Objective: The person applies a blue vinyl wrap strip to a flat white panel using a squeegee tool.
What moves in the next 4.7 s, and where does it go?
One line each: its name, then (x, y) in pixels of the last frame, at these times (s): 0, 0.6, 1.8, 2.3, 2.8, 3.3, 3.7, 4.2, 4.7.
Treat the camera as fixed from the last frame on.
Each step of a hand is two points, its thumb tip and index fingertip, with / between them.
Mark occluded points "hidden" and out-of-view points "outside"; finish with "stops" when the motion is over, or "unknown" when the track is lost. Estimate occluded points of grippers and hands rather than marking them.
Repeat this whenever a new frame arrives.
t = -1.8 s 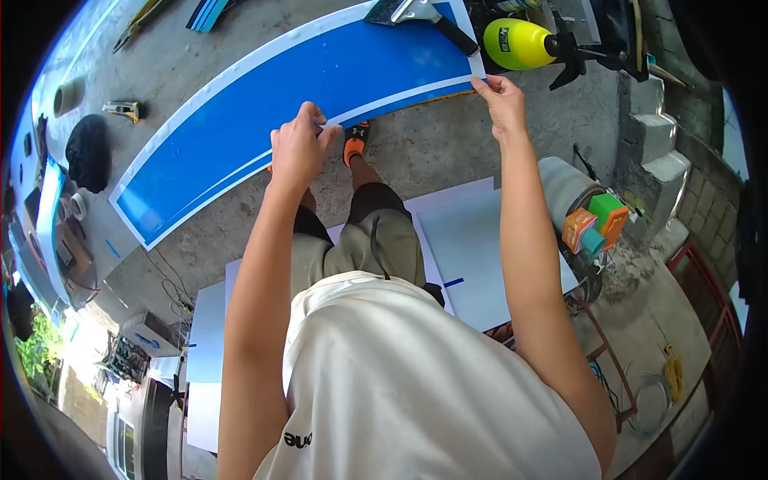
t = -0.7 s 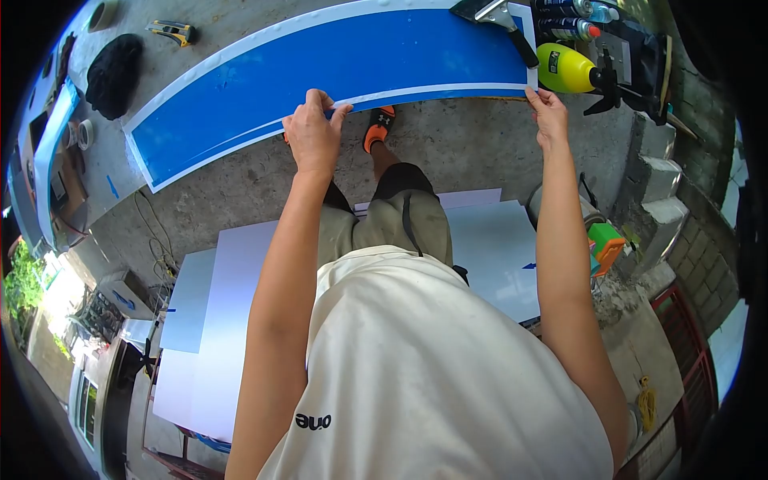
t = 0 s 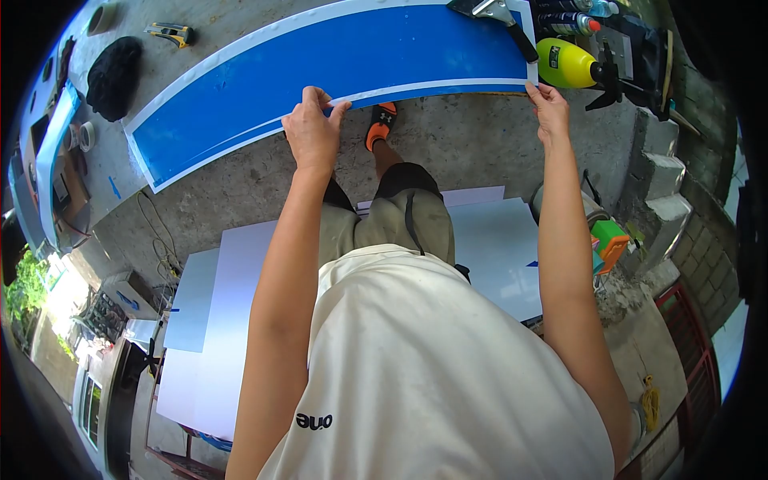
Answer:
black-handled metal squeegee: (494, 11) (494, 11) (536, 67) (523, 90) (532, 93) (468, 96) (439, 100) (406, 108) (463, 97)
right hand: (523, 83)/(530, 84) (500, 88)/(541, 100) (563, 81)/(552, 59) (552, 103)/(537, 83) (560, 107)/(543, 88) (507, 103)/(482, 84) (474, 105)/(451, 86) (444, 109)/(420, 96) (497, 108)/(476, 88)

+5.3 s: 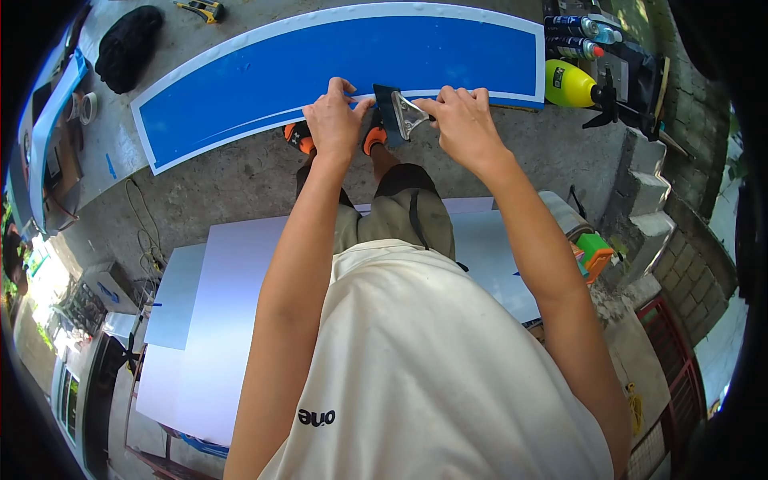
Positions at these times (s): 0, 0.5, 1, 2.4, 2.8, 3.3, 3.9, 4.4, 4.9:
black-handled metal squeegee: (407, 115) (406, 117) (493, 47) (499, 44) (504, 47) (494, 83) (408, 99) (412, 94) (362, 114)
long thin white vinyl strip: (356, 99) (356, 99) (355, 101) (310, 108) (314, 108) (313, 108) (308, 108) (302, 110) (301, 110)
right hand: (442, 119)/(421, 104) (443, 120)/(418, 105) (502, 70)/(506, 52) (493, 70)/(511, 55) (503, 71)/(516, 55) (519, 102)/(510, 78) (441, 108)/(421, 87) (444, 106)/(422, 86) (395, 116)/(373, 102)

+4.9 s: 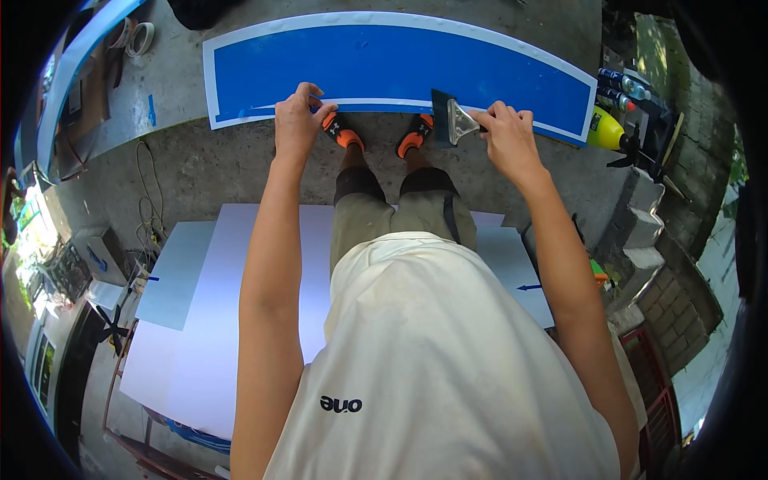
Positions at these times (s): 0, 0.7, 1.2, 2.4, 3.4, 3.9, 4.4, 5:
black-handled metal squeegee: (460, 121) (449, 118) (448, 114) (368, 118) (394, 115) (395, 114) (379, 112) (304, 116)
long thin white vinyl strip: (398, 102) (395, 102) (392, 101) (388, 102) (361, 100) (357, 100) (348, 101) (327, 105)
right hand: (488, 131)/(472, 114) (478, 130)/(462, 110) (477, 127)/(458, 107) (398, 122)/(382, 109) (426, 131)/(403, 103) (426, 129)/(404, 102) (411, 124)/(389, 100) (336, 119)/(313, 105)

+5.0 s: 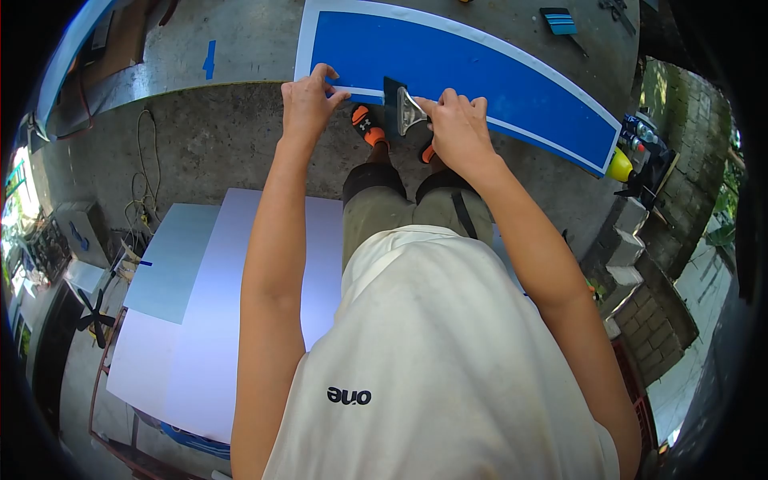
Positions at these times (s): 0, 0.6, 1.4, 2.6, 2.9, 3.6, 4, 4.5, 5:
black-handled metal squeegee: (408, 110) (426, 111) (417, 111) (419, 108) (417, 106) (370, 100) (385, 95) (345, 100) (388, 92)
long thin white vinyl strip: (425, 104) (445, 108) (439, 107) (423, 102) (420, 100) (454, 111) (406, 99) (434, 107) (404, 99)
left hand: (348, 94)/(333, 76) (348, 94)/(334, 77) (348, 94)/(334, 78) (309, 90)/(294, 85) stops
right hand: (442, 122)/(419, 102) (457, 127)/(439, 102) (447, 124)/(429, 101) (449, 124)/(432, 100) (447, 122)/(430, 98) (403, 112)/(383, 88) (420, 107)/(395, 82) (379, 109)/(360, 88) (419, 105)/(400, 81)

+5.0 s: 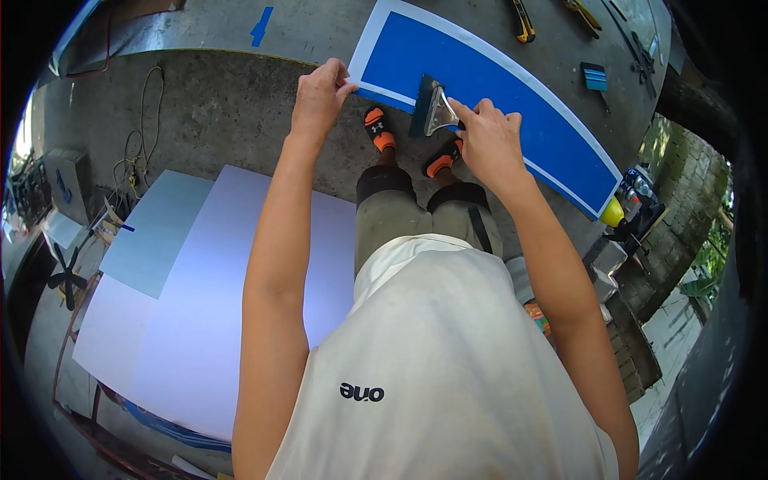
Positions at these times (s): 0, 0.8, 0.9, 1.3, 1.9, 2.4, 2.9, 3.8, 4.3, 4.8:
black-handled metal squeegee: (438, 109) (431, 110) (431, 110) (427, 111) (423, 110) (378, 100) (372, 124) (447, 136) (418, 110) (326, 117)
long thin white vinyl strip: (462, 124) (461, 124) (461, 124) (459, 125) (483, 137) stops
left hand: (355, 84)/(343, 75) (351, 85)/(340, 73) (351, 85)/(340, 73) (349, 84)/(338, 73) (338, 78)/(328, 71) (304, 96)/(299, 97) (290, 136)/(287, 137) (356, 92)/(336, 83) (309, 106)/(311, 105) (293, 135)/(300, 133)
right hand: (464, 130)/(452, 102) (459, 128)/(446, 102) (459, 128)/(445, 102) (457, 128)/(443, 102) (455, 128)/(438, 101) (412, 115)/(397, 91) (413, 138)/(388, 110) (477, 160)/(465, 128) (448, 132)/(435, 101) (373, 127)/(348, 99)

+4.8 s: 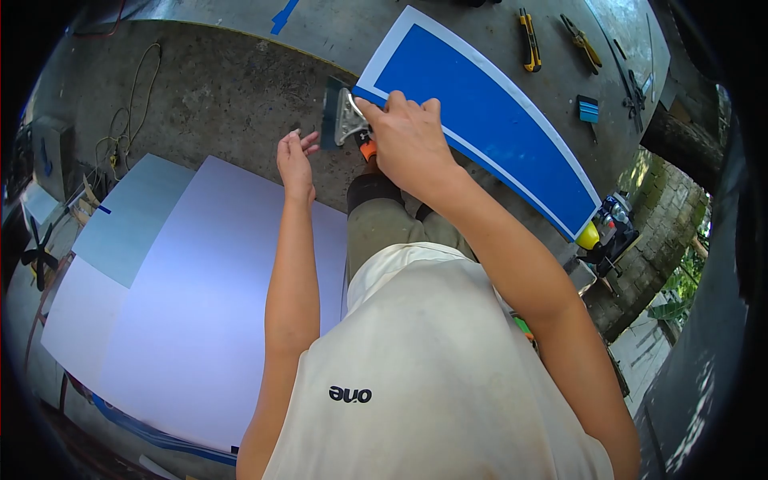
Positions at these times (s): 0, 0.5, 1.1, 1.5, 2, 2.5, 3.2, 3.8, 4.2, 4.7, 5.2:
black-handled metal squeegee: (347, 116) (468, 176) (510, 183) (515, 196) (539, 201) (559, 196) (561, 198) (557, 212) hidden hidden hidden
left hand: (293, 131)/(300, 130) (378, 98)/(343, 84) (362, 90)/(332, 81) (334, 80)/(316, 79) (328, 131)/(320, 129) (348, 184)/(334, 177) (367, 214)/(346, 205) (247, 190)/(240, 189) (297, 273)/(294, 271) (367, 409)/(366, 408) (356, 449)/(362, 451)
right hand: (384, 134)/(363, 103) (485, 203)/(482, 172) (510, 211)/(519, 184) (513, 222)/(525, 198) (526, 222)/(540, 206) (547, 208)/(555, 194) (551, 204)/(561, 187) (500, 174)/(507, 157) (409, 71)/(400, 61) (247, 322)/(242, 325) (329, 444)/(326, 446)

